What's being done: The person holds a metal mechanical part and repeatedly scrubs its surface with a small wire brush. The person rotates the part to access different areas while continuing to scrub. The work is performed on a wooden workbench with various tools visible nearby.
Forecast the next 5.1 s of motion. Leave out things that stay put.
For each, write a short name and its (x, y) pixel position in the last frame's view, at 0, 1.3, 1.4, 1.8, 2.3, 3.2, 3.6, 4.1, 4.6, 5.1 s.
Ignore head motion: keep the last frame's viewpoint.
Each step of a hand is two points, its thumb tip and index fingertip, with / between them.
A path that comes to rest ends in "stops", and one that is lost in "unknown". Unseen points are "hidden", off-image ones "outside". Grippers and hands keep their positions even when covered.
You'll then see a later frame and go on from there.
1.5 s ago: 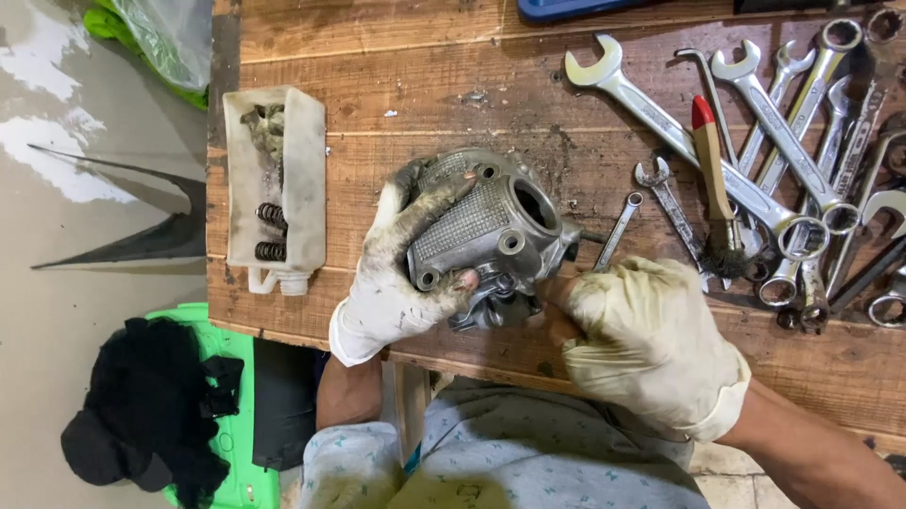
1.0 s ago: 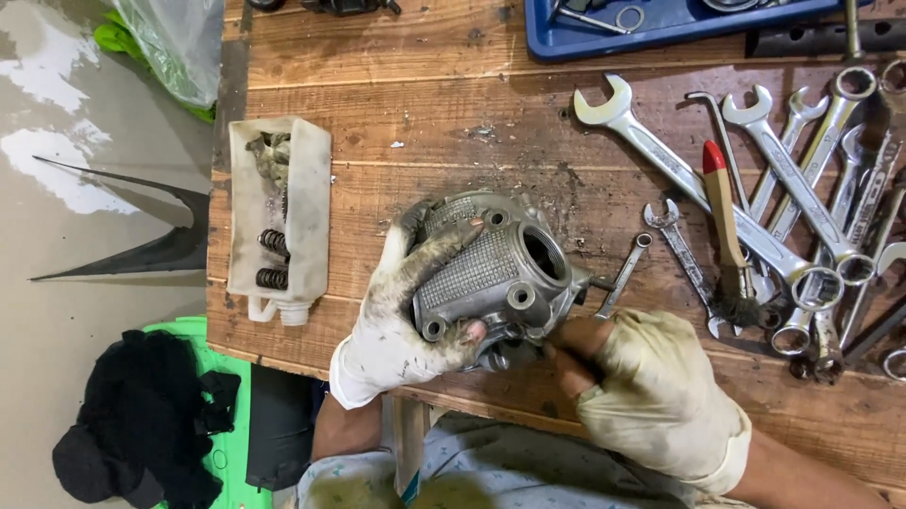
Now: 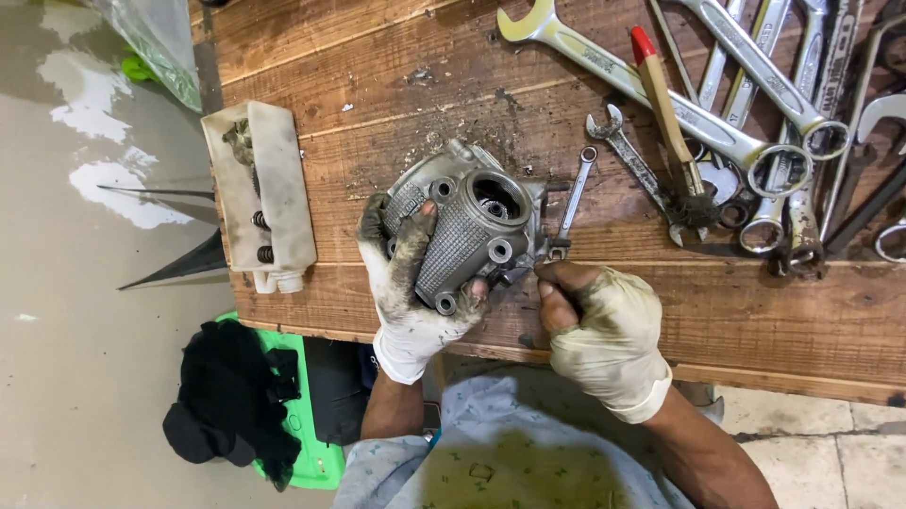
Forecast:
small thin metal scrubbing tool: (534, 273) (519, 267) (518, 268) (512, 267) (509, 270) hidden hidden hidden (514, 269) (525, 268)
right hand: (551, 284)/(545, 284) (531, 274)/(527, 268) (533, 274)/(531, 269) (525, 273)/(515, 274) (524, 285)/(516, 271) (508, 300)/(496, 298) (512, 281)/(505, 280) (505, 284)/(500, 283) (529, 271)/(524, 268) (542, 276)/(533, 274)

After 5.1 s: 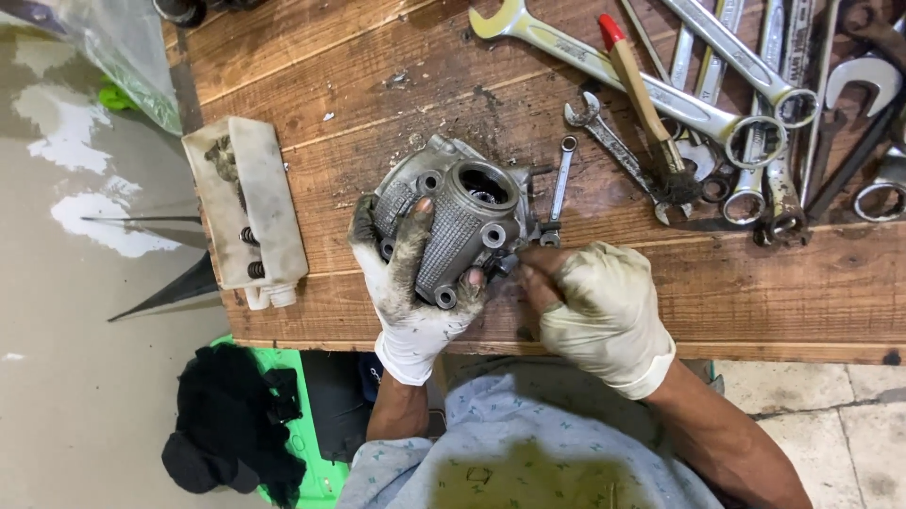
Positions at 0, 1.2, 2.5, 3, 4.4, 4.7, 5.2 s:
left hand: (483, 265)/(429, 201) (488, 266)/(431, 202) (484, 266)/(431, 202) (483, 269)/(441, 205) stops

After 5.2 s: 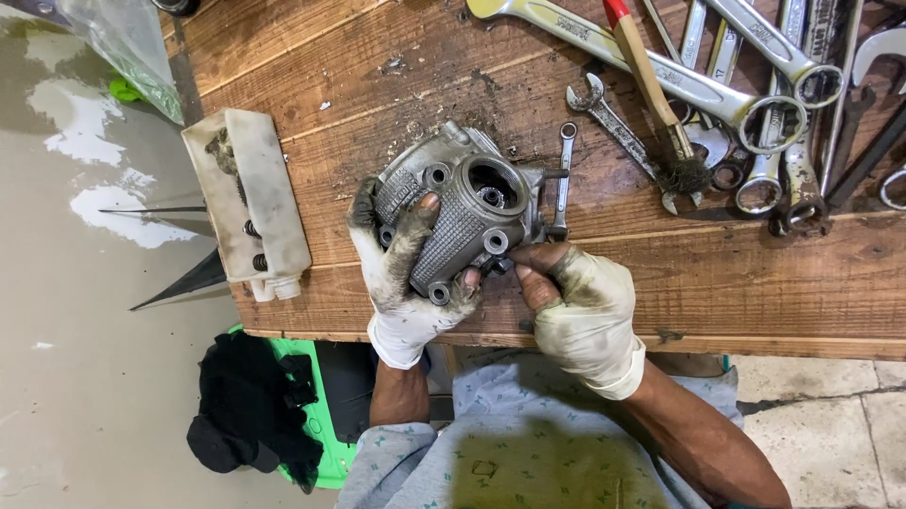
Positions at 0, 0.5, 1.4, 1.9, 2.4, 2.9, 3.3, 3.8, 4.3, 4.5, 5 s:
right hand: (525, 261)/(517, 257) (531, 253)/(523, 248) (532, 258)/(525, 253) (522, 264)/(511, 261) (564, 292)/(549, 283) (534, 273)/(524, 252) (520, 282)/(518, 261) (531, 271)/(524, 264) (528, 276)/(517, 268) (525, 271)/(511, 263) (524, 266)/(519, 262)

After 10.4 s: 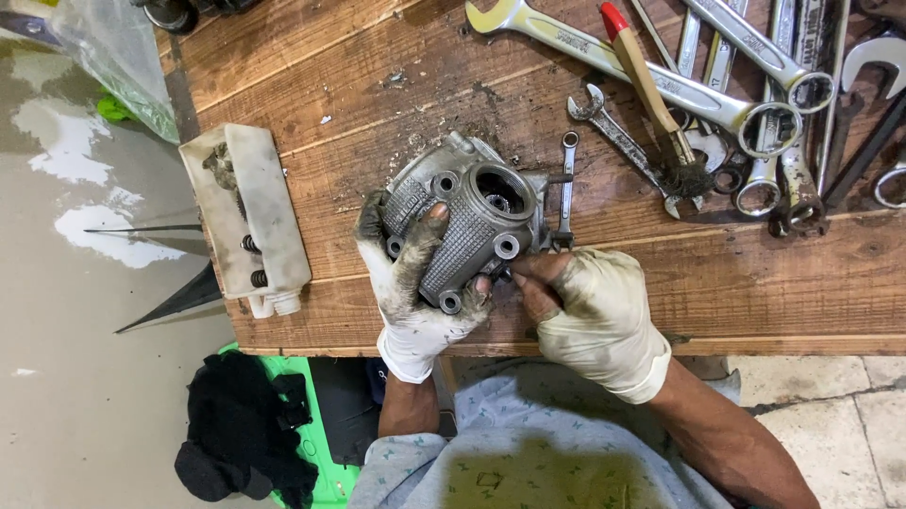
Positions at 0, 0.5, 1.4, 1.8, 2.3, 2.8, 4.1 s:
small thin metal scrubbing tool: (508, 270) (511, 269) (521, 269) (517, 268) stops
right hand: (526, 264)/(521, 261) (528, 270)/(521, 274) (536, 271)/(532, 274) (536, 275)/(528, 276) (528, 271)/(520, 269) (540, 257)/(539, 250) (539, 262)/(534, 259)

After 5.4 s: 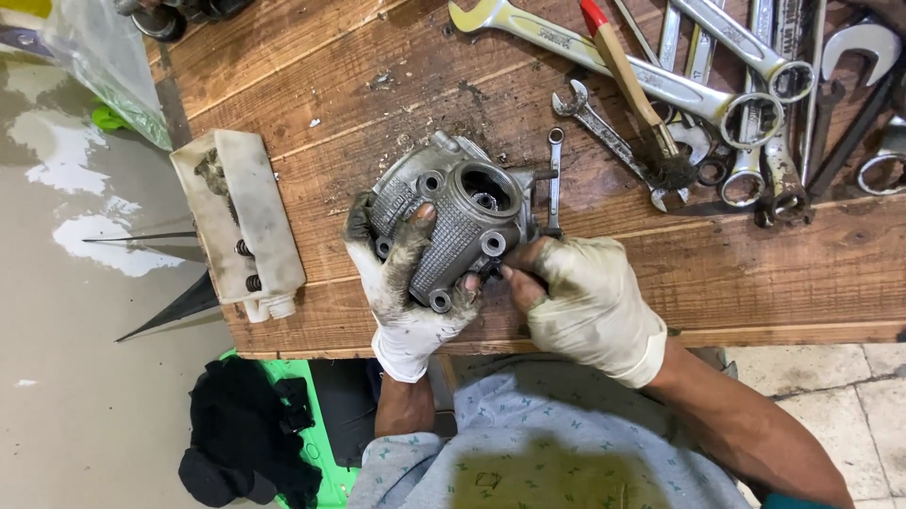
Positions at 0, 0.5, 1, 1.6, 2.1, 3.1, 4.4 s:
right hand: (513, 267)/(512, 275) (512, 272)/(525, 292) (529, 270)/(523, 278) (524, 266)/(532, 277) (528, 268)/(525, 270) (532, 266)/(528, 267) (520, 264)/(533, 281)

